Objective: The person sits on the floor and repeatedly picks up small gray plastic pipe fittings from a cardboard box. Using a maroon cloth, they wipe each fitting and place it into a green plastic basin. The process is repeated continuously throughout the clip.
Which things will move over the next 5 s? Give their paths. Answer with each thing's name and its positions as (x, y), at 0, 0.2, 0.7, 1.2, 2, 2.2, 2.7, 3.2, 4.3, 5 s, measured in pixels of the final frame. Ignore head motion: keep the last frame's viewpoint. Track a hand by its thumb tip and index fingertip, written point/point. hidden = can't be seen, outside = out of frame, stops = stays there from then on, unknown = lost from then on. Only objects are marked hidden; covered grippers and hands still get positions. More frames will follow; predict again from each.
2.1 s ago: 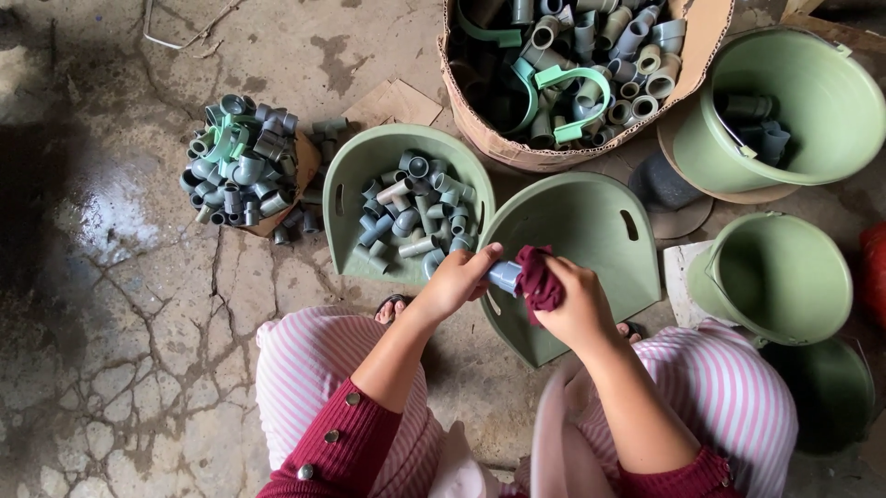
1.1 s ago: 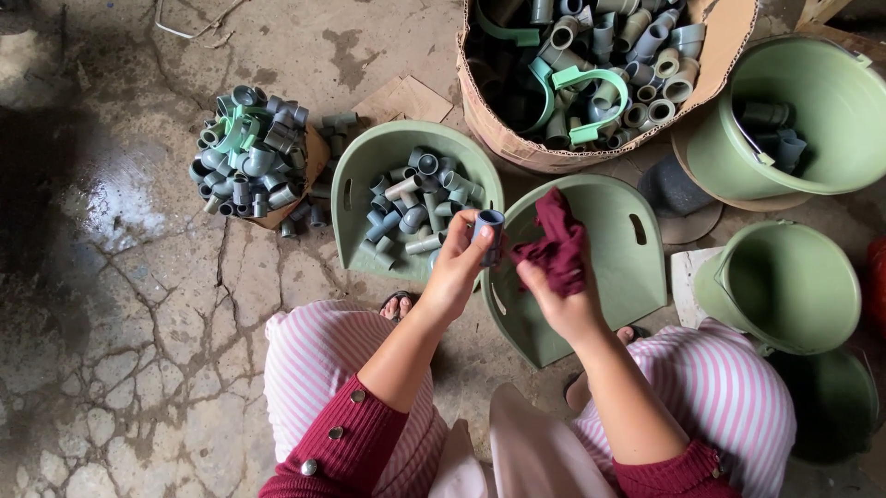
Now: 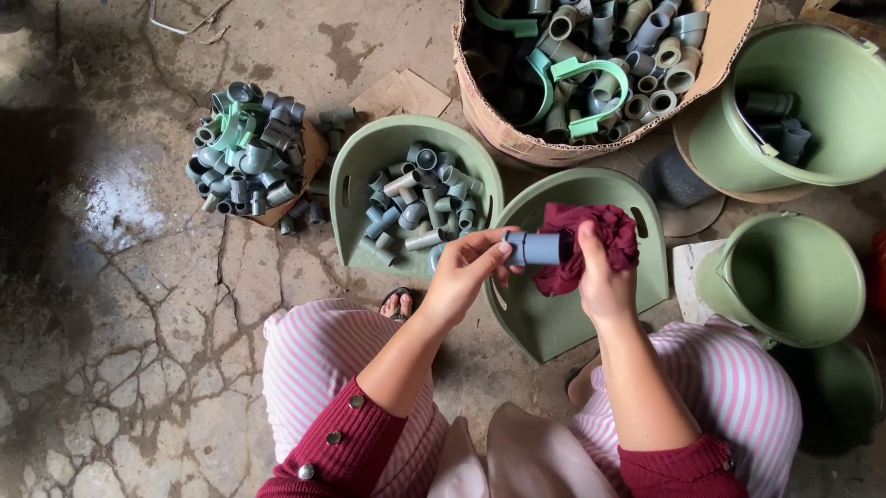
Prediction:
maroon cloth: (587, 242) (535, 266) (540, 278) (768, 215) (714, 205) (686, 200) (687, 187) (685, 182) (552, 290) (524, 251)
blue-gray pipe socket: (533, 249) (505, 260) (501, 258) (709, 179) hidden hidden hidden hidden hidden hidden
small gray pipe fitting: hidden hidden hidden hidden hidden hidden hidden (639, 128) (515, 280) (499, 246)
mint green pipe clamp: (592, 93) (592, 93) (592, 93) (592, 93) (592, 93) (594, 75) (563, 61) (549, 91) stops
left hand: (507, 246)/(515, 233) (488, 242)/(506, 258) (497, 251)/(502, 275) (683, 171)/(686, 197) (631, 80)/(629, 82) (614, 94)/(602, 100) (628, 131)/(598, 112) (640, 144)/(637, 112) (525, 297)/(509, 272) (501, 246)/(505, 237)
right hand: (576, 220)/(567, 217) (505, 298)/(521, 250) (520, 271)/(528, 266) (840, 185)/(812, 187) (750, 181)/(728, 184) (716, 172)/(691, 180) (717, 146)/(681, 159) (740, 173)/(687, 166) (528, 255)/(527, 264) (508, 269)/(522, 230)

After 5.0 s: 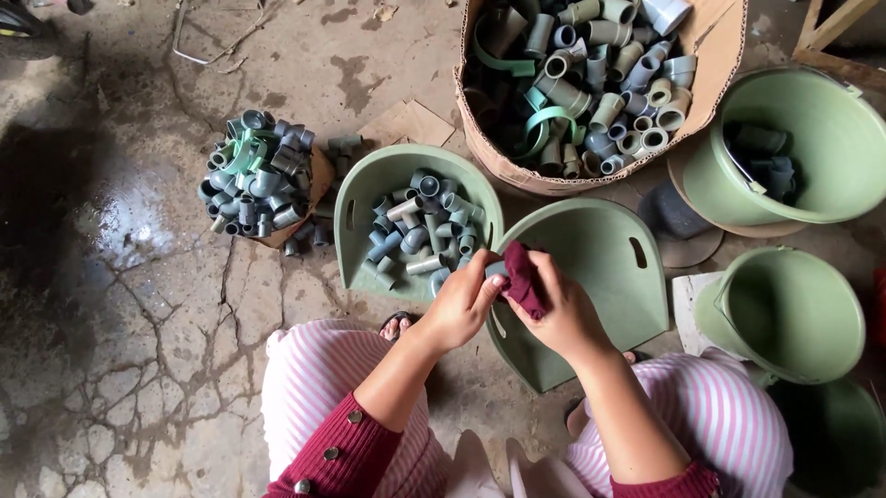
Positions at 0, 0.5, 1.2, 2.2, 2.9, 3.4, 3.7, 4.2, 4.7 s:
maroon cloth: (522, 278) (539, 290) (518, 301) (537, 310) (541, 319) (552, 331) (547, 310) (560, 279) (531, 330)
small gray pipe fitting: (497, 273) (509, 293) (501, 271) (507, 311) (513, 301) (538, 300) (527, 296) (507, 282) (498, 318)
left hand: (499, 272)/(504, 264) (514, 300)/(510, 283) (500, 275)/(496, 256) (507, 302)/(488, 328) (513, 288)/(505, 323) (527, 308)/(517, 303) (520, 310)/(512, 323) (496, 294)/(495, 306) (501, 299)/(499, 329)
right hand: (506, 295)/(520, 257) (531, 263)/(529, 271) (499, 281)/(502, 283) (517, 301)/(524, 298) (518, 322)/(535, 304) (585, 286)/(540, 303) (517, 309)/(522, 314) (532, 289)/(546, 276) (512, 347)/(514, 315)

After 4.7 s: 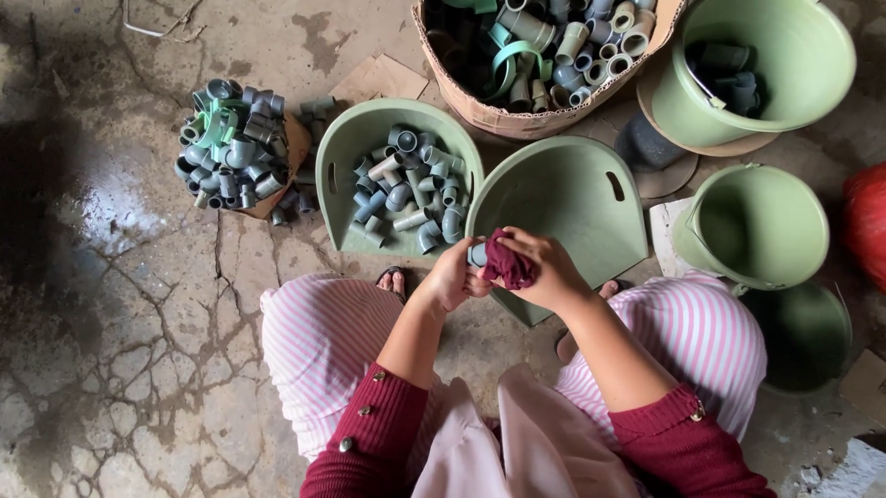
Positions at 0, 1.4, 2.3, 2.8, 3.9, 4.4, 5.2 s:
maroon cloth: (508, 261) (534, 218) (505, 236) (655, 187) (624, 150) (617, 144) (500, 247)
small gray pipe fitting: (478, 255) (489, 218) (477, 237) (624, 158) hidden hidden hidden
dark blue-gray pipe fitting: hidden hidden hidden hidden hidden (582, 112) (477, 237)
left hand: (480, 238)/(480, 265) (488, 224)/(481, 207) (461, 218)/(478, 237) (603, 161)/(608, 154) (578, 94)/(582, 60) (580, 129)/(573, 137) (479, 246)/(478, 249)
right hand: (491, 279)/(491, 248) (510, 207)/(517, 218) (490, 247)/(495, 225) (689, 162)/(661, 168) (658, 123)/(633, 133) (590, 166)/(635, 114) (484, 207)/(489, 223)

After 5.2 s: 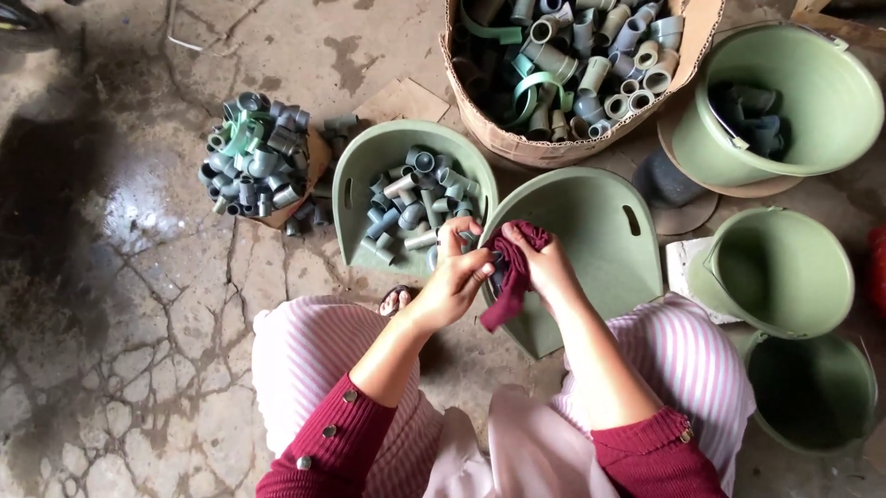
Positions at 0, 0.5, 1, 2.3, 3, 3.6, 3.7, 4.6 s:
maroon cloth: (514, 270) (547, 233) (506, 224) (535, 246) (502, 266) (535, 245) (518, 261) (543, 291)
dark blue-gray pipe fitting: (491, 257) (501, 246) (477, 219) (500, 245) (491, 240) (492, 235) (486, 252) (516, 246)
left hand: (494, 266)/(492, 269) (488, 241)/(492, 253) (476, 225)/(476, 243) (495, 238)/(496, 248) (497, 231)/(494, 226) (490, 231)/(503, 195) (485, 227)/(501, 198) (513, 252)/(520, 211)
right hand: (501, 228)/(504, 244) (576, 190)/(564, 217) (486, 273)/(487, 218) (539, 230)/(551, 250) (502, 244)/(505, 249) (525, 226)/(530, 215) (505, 253)/(502, 229) (541, 250)/(545, 247)

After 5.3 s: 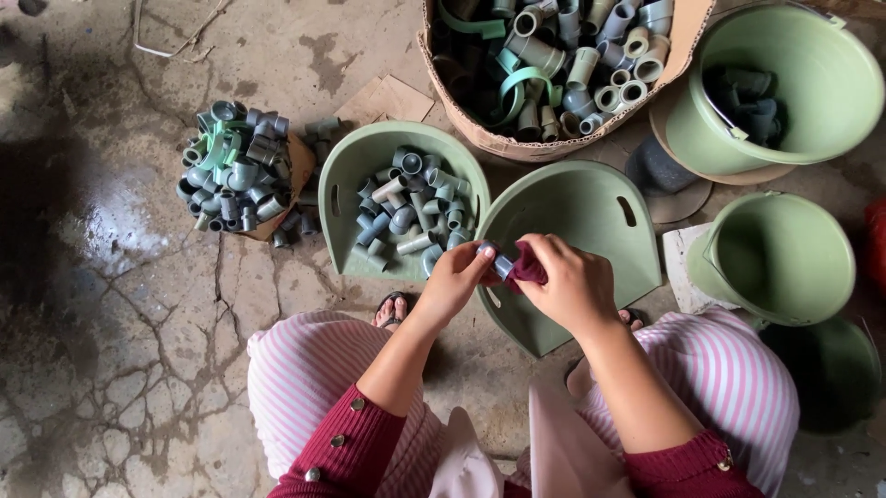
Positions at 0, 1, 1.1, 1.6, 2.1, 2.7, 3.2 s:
maroon cloth: (527, 266) (683, 261) (709, 257) (680, 259) (627, 232) (622, 205) (605, 206)
dark blue-gray pipe fitting: (500, 263) (706, 181) (790, 131) hidden hidden hidden hidden
left hand: (500, 251)/(501, 244) (701, 196)/(687, 166) (793, 157)/(766, 108) (590, 62)/(591, 57) (571, 102)/(573, 109) (585, 96)/(582, 99) (591, 109)/(592, 74)
right hand: (523, 270)/(523, 244) (751, 238)/(708, 230) (776, 235)/(736, 223) (735, 233)/(709, 231) (672, 206)/(639, 202) (661, 179)/(629, 178) (646, 177)/(607, 184)

